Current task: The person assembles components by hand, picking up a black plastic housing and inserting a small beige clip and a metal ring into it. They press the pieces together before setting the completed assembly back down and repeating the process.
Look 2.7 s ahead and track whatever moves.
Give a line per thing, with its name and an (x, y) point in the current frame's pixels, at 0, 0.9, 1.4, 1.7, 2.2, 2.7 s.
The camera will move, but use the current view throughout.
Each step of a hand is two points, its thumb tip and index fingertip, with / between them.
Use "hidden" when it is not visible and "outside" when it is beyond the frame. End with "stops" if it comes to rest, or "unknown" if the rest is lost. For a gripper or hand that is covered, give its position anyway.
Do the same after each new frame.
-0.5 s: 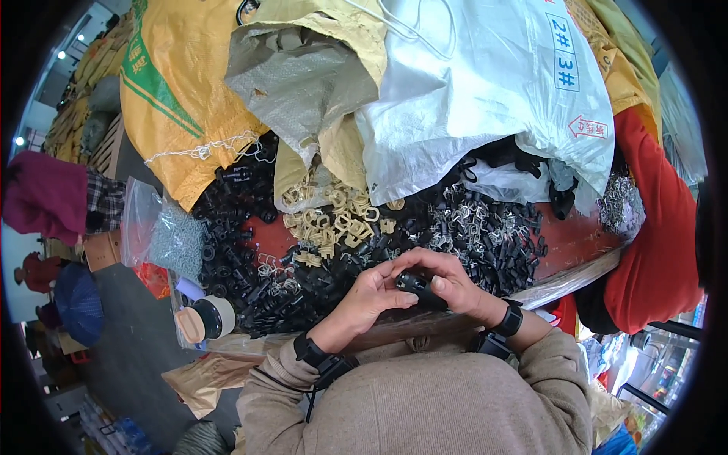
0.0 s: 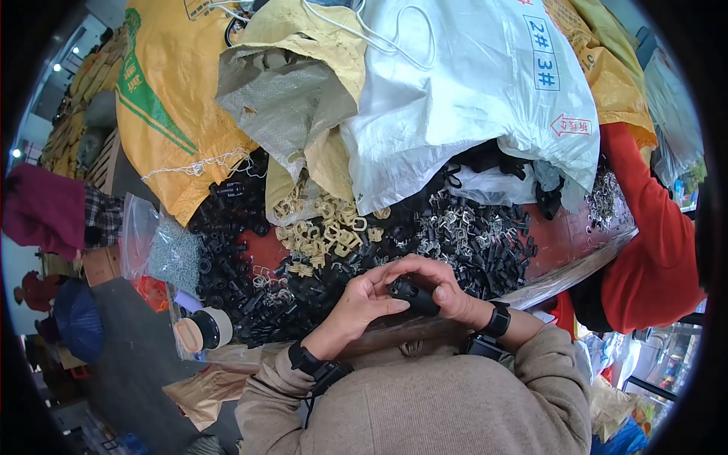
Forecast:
black handheld device: (415, 296) (428, 300) (535, 343) hidden hidden hidden
black plastic housing: hidden hidden hidden hidden (273, 254) (359, 288)
left hand: (406, 307)/(409, 264) (414, 305)/(412, 268) (302, 254)/(294, 233) (269, 239)/(259, 222) (268, 262)/(263, 248) (364, 304)/(370, 279)
right hand: (438, 292)/(395, 272) (443, 309)/(418, 286) (527, 341)/(523, 332) (504, 348)/(507, 330) (456, 281)/(457, 272) (446, 262)/(447, 257)

